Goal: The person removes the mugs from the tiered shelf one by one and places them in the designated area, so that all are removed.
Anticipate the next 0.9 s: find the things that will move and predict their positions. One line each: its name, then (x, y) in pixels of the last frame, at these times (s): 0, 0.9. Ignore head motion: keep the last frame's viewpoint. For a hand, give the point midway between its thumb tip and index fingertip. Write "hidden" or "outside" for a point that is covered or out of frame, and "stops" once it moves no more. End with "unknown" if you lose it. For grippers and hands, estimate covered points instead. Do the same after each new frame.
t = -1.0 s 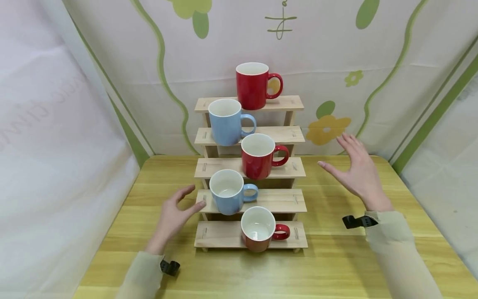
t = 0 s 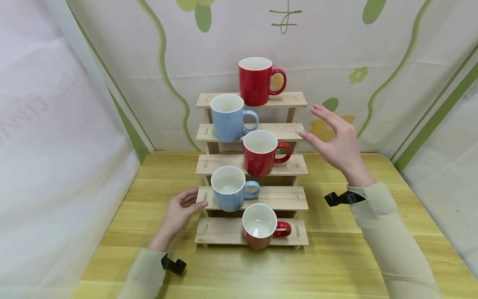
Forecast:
right hand: (307, 121) (297, 79)

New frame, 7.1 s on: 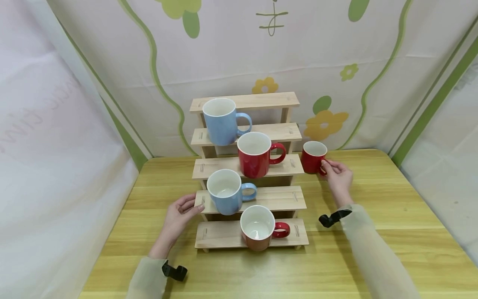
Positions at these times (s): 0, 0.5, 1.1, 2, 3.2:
right hand: (325, 161) (323, 162) (325, 159) (323, 119) (251, 114)

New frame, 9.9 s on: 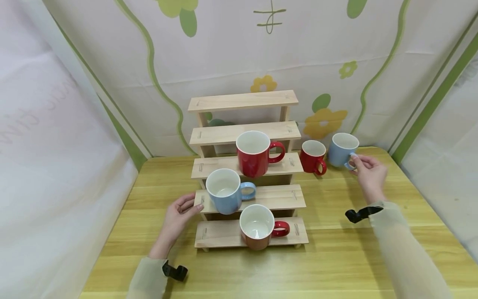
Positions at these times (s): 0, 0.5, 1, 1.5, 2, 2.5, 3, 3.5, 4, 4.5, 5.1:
right hand: (356, 156) (352, 160) (350, 161) (350, 162) (357, 157) (362, 140) (345, 133) (321, 136) (292, 147) (279, 145) (272, 144)

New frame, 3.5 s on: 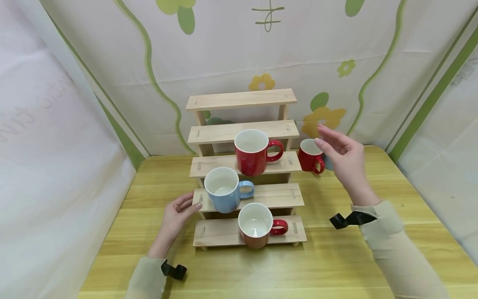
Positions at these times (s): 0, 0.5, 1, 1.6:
right hand: (319, 135) (291, 145) (278, 143) (270, 143)

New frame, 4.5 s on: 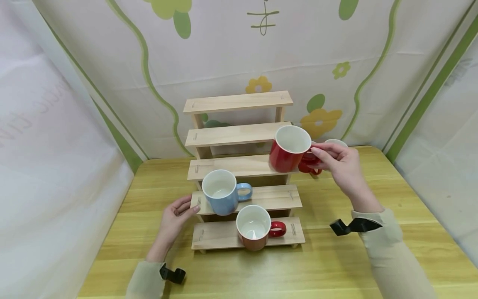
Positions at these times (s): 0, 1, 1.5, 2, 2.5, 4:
red mug: (289, 149) (323, 146) (340, 142) (361, 132) (374, 124) (360, 154)
right hand: (314, 148) (349, 150) (367, 147) (389, 138) (400, 130) (374, 158)

